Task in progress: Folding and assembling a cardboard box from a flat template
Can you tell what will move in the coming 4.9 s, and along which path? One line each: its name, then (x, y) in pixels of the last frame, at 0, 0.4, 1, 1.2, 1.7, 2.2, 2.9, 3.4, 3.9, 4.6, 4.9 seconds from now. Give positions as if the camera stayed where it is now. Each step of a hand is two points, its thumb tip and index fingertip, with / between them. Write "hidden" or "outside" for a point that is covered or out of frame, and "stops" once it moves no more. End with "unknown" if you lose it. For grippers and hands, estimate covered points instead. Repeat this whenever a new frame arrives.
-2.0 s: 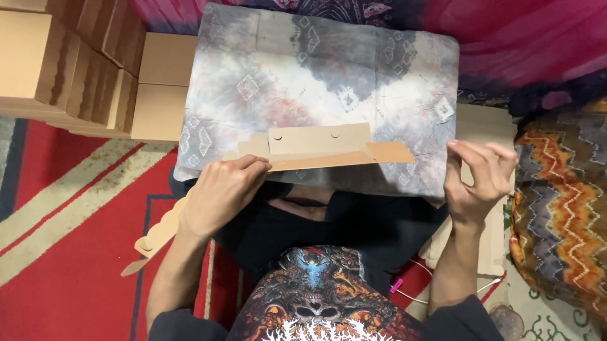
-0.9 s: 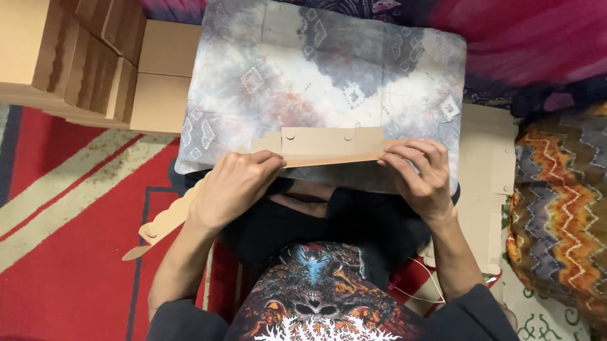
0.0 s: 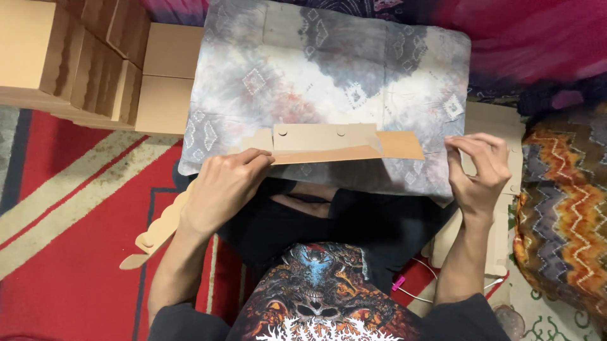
brown cardboard box template: (282, 155) (291, 160) (282, 158) (283, 156) (285, 156) (292, 149) (317, 155) (315, 147) (312, 139) (331, 118) (332, 118)
left hand: (261, 171)/(268, 161) (286, 176)/(283, 179) (271, 172)/(271, 175) (274, 171)/(273, 174) (273, 171)/(272, 176) (280, 170)/(289, 164) (313, 184)/(327, 166) (315, 204)/(318, 170) (293, 202)/(306, 164) (281, 163)/(287, 163) (285, 166)/(303, 135)
right hand: (449, 140)/(449, 139) (310, 177)/(312, 168) (369, 156)/(365, 152) (388, 151)/(384, 149) (416, 151)/(416, 150) (377, 175)/(373, 165) (409, 169)/(396, 157) (390, 166)/(385, 151) (349, 160)/(356, 135) (362, 155)/(378, 136) (361, 155)/(377, 136)

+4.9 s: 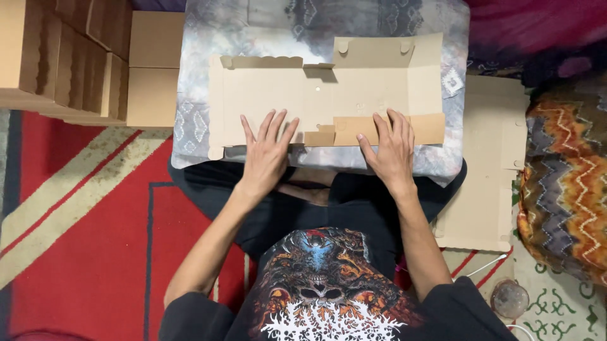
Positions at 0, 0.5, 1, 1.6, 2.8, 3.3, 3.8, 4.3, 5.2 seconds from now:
brown cardboard box template: (326, 99) (323, 97) (323, 97) (308, 96) (330, 117) (332, 115) (336, 103) (338, 55) (331, 59)
left hand: (280, 153)/(297, 120) (304, 133)/(298, 118) (318, 143)/(312, 126) (291, 117)/(281, 108) (288, 103)/(277, 87) (293, 87)/(291, 73) (289, 80)/(287, 70) (311, 86)/(312, 67) (355, 84)/(347, 50)
right hand: (358, 137)/(374, 116) (352, 138)/(358, 116) (389, 120)/(396, 100) (359, 136)/(359, 126) (384, 103)/(389, 88) (373, 91)/(375, 82) (382, 78)/(382, 75) (389, 81)/(379, 52) (365, 83)/(357, 68)

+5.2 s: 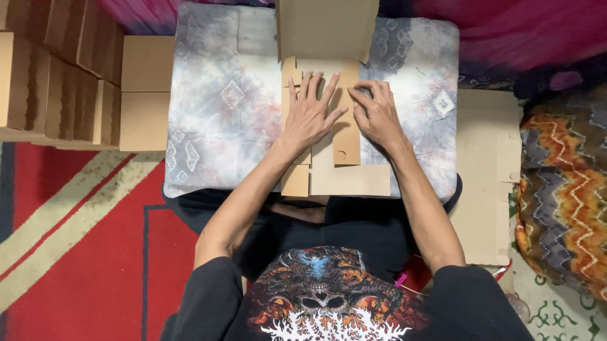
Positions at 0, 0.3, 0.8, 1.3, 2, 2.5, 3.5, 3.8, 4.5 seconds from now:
left hand: (347, 108)/(338, 74) (346, 109)/(345, 85) (350, 112)/(343, 84) (351, 116)/(344, 88) (350, 119)/(347, 96) (353, 180)/(357, 122) (354, 163)/(355, 127) (337, 141)/(335, 128) (291, 146)/(284, 127)
right hand: (357, 106)/(349, 92) (357, 105)/(353, 74) (404, 152)/(388, 138) (349, 179)/(348, 153) (358, 119)/(359, 97) (358, 115)/(357, 90) (355, 200)/(351, 184) (349, 137)/(358, 111) (304, 158)/(303, 133)

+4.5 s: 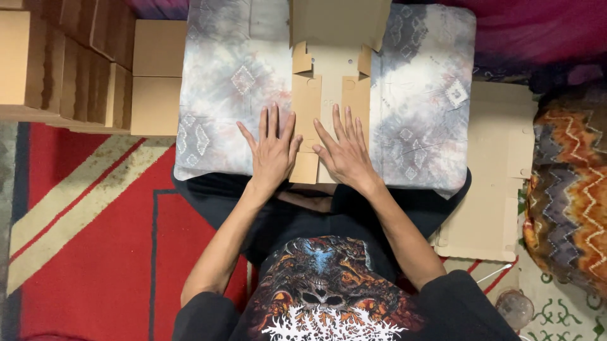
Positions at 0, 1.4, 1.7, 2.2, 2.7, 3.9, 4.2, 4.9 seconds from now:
left hand: (300, 134)/(293, 115) (294, 206)/(297, 185) (303, 128)/(298, 97) (303, 213)/(304, 175) (303, 127)/(300, 98) (333, 143)/(323, 113) (344, 146)/(330, 110) (351, 152)/(348, 123)
right hand: (313, 147)/(313, 121) (309, 153)/(312, 120) (309, 154)/(313, 120) (309, 151)/(312, 119) (311, 152)/(313, 120) (360, 122)/(370, 94) (351, 127)/(361, 104) (359, 115)/(363, 93)

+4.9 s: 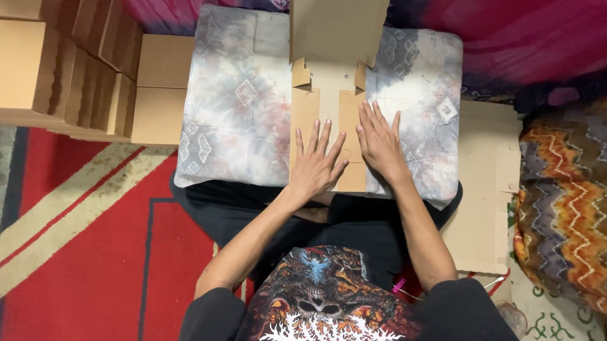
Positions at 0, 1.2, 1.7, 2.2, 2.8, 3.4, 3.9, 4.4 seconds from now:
left hand: (349, 162)/(345, 135) (287, 136)/(279, 115) (311, 117)/(312, 104) (305, 163)/(302, 126) (315, 133)/(306, 102) (301, 206)/(298, 172) (307, 127)/(299, 102) (306, 177)/(296, 146)
right hand: (357, 127)/(360, 107) (311, 162)/(312, 135) stops

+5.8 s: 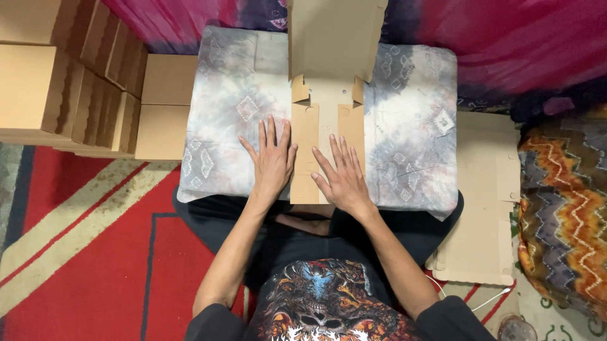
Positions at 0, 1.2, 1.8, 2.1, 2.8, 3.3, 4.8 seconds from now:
left hand: (296, 146)/(289, 122) (297, 174)/(287, 147) (300, 181)/(293, 153) (306, 178)/(294, 150) (326, 164)/(315, 136) (353, 175)/(345, 146) (305, 143)/(307, 114)
right hand: (312, 174)/(312, 149) (312, 169)/(312, 144) (312, 169)/(313, 145) (311, 170)/(313, 146) (342, 152)/(340, 132) (389, 140)/(368, 124) (364, 147)/(361, 121)

